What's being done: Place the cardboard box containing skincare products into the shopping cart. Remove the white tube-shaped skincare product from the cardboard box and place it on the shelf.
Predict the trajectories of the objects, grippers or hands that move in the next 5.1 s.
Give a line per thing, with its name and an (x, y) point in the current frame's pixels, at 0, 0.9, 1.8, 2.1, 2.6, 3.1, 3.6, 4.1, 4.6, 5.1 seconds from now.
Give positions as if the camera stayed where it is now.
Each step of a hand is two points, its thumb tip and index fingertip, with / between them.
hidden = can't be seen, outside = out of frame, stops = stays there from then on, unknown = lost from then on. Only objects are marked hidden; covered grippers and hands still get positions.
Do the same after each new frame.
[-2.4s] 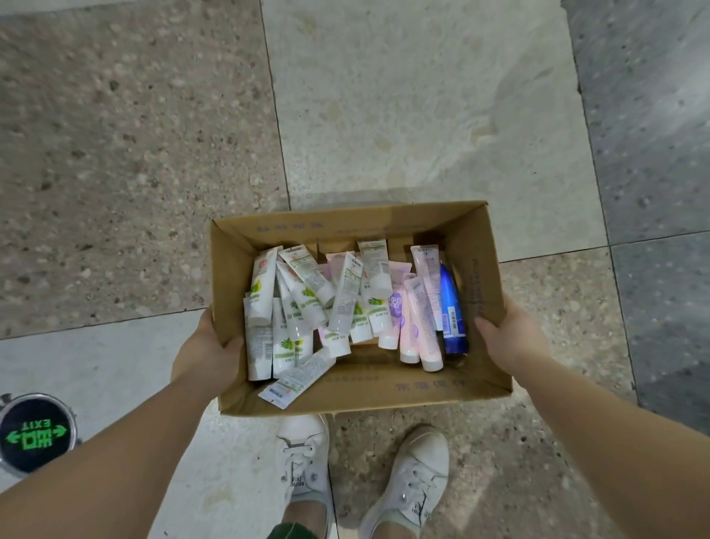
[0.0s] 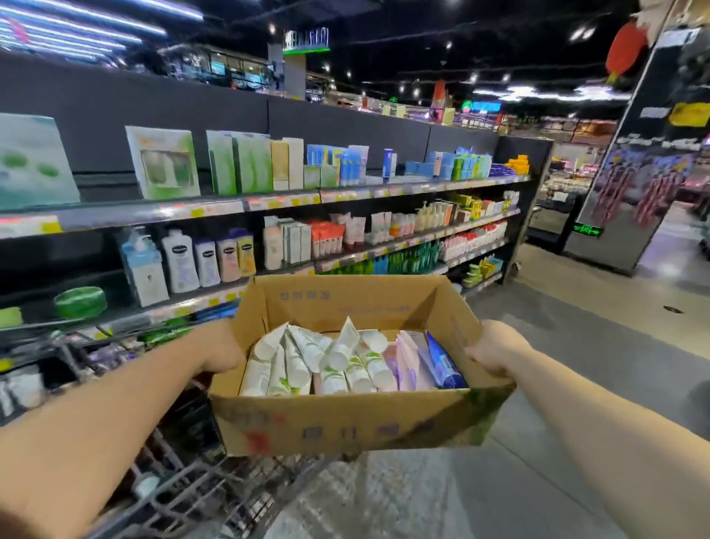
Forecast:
open cardboard box: (357, 365) (258, 373) (289, 384) stops
white tube with green leaf print: hidden hidden hidden (280, 377) (280, 377) (278, 381) (286, 366) (280, 355) (309, 260) (410, 199)
white tube with green leaf print: hidden hidden hidden (267, 385) (267, 385) (262, 385) (260, 384) (259, 374) (283, 263) (390, 196)
left hand: (229, 355)/(226, 352) (193, 398)/(175, 407) (244, 420)/(234, 420) (252, 391)/(232, 391) (270, 391)/(251, 393) (267, 385)/(252, 389) (265, 381)/(267, 381) (266, 372)/(265, 375) (288, 265)/(288, 265) (397, 206)/(393, 204)
right hand: (467, 346)/(470, 345) (305, 329)/(314, 338) (325, 346)/(322, 344) (315, 356)/(311, 351) (299, 376)/(295, 371) (282, 384)/(286, 382) (283, 368)/(288, 370) (281, 357)/(284, 366) (308, 274)/(301, 269) (405, 210)/(401, 206)

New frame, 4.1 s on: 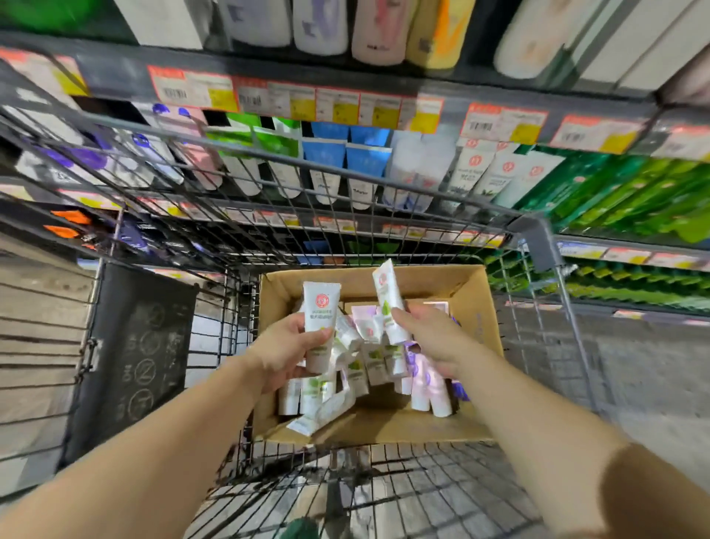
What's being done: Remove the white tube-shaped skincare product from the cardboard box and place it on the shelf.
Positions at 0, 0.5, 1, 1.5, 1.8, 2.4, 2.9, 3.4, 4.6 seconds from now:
white tube with green leaf print: (389, 301) (697, 161) hidden hidden hidden hidden outside outside outside
white tube with green leaf print: (319, 325) (563, 104) hidden hidden hidden hidden hidden hidden outside
left hand: (333, 331)/(333, 326) (571, 134)/(571, 122) unknown
right hand: (388, 307)/(391, 312) (623, 225)/(612, 173) unknown

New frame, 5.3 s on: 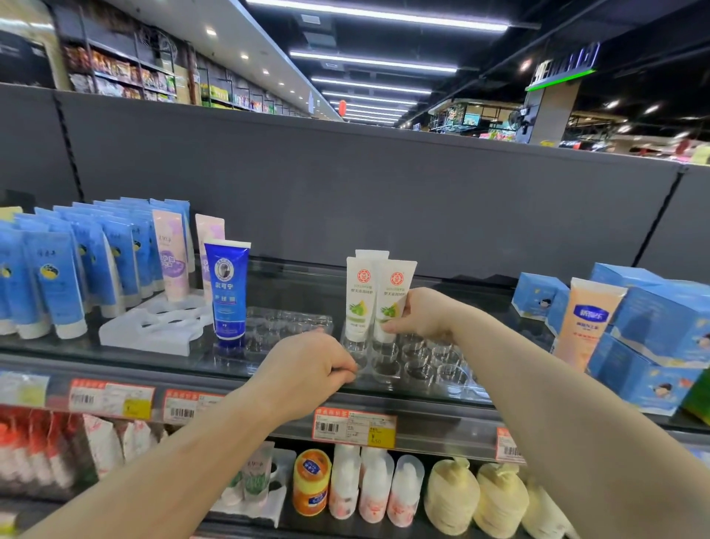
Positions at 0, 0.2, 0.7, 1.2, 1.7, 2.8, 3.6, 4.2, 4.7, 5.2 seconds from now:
left hand: (356, 363)/(365, 359) (357, 365)/(364, 366) (362, 358)/(359, 332) (161, 439)/(171, 375) outside outside outside outside outside outside
right hand: (381, 327)/(382, 314) (383, 331)/(380, 321) (406, 320)/(417, 302) (188, 421)/(227, 374) outside outside outside outside outside outside

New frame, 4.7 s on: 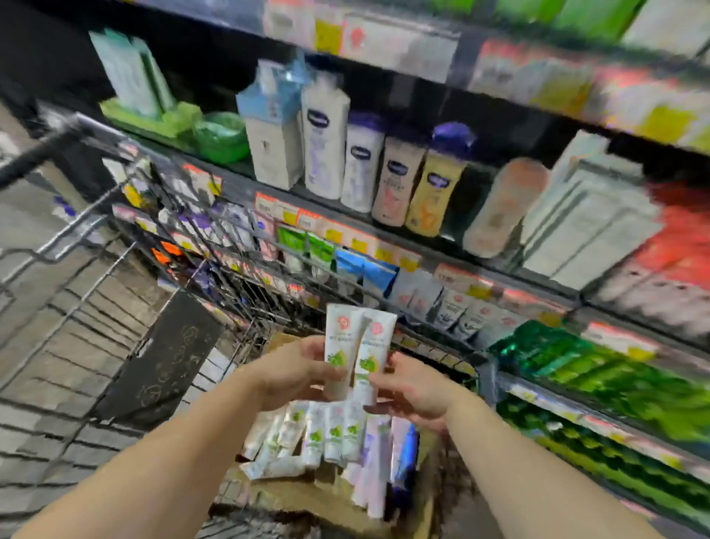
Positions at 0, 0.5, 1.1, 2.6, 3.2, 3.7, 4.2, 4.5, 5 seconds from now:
white tube with green leaf print: (372, 356) outside hidden outside outside outside stops
white tube with green leaf print: (341, 350) outside hidden outside hidden outside outside outside outside
left hand: (340, 376)/(350, 358) outside unknown
right hand: (364, 381)/(357, 367) outside unknown

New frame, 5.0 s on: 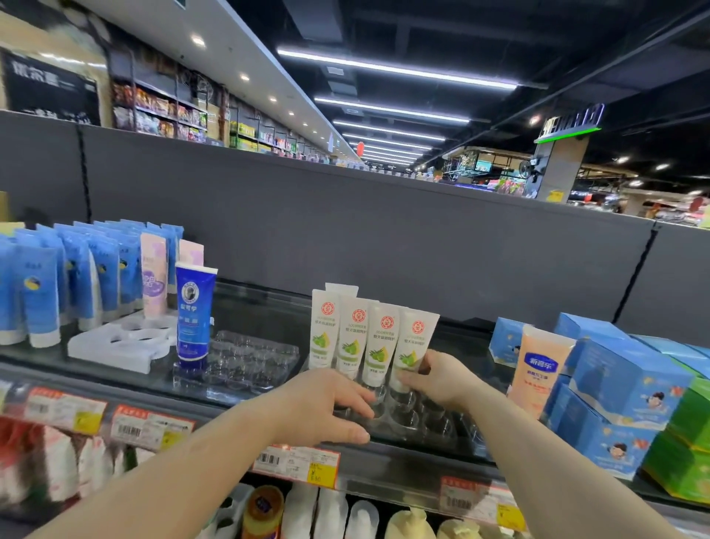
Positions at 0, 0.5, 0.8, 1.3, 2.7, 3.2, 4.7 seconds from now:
white tube with green leaf print: hidden hidden hidden hidden outside outside (58, 433)
left hand: (370, 430)/(380, 409) (235, 425)/(246, 395) outside outside outside outside (47, 491)/(81, 439)
right hand: (396, 372)/(396, 358) (312, 362)/(317, 369) outside outside outside outside outside

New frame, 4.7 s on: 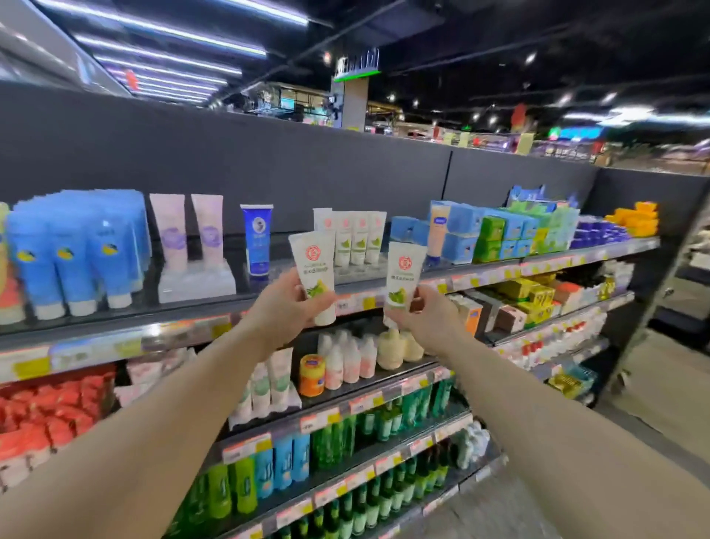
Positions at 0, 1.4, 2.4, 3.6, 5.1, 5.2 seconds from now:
white tube with green leaf print: (403, 282) (387, 234) (394, 231) (394, 231) hidden hidden
white tube with green leaf print: (316, 277) (359, 243) (344, 220) (332, 241) hidden hidden
left hand: (333, 294)/(330, 274) (373, 254)/(365, 241) (341, 251)/(334, 257) (338, 248)/(329, 247) unknown
right hand: (386, 308)/(395, 295) (383, 246)/(385, 240) (339, 241)/(338, 236) (328, 262)/(331, 261) outside outside

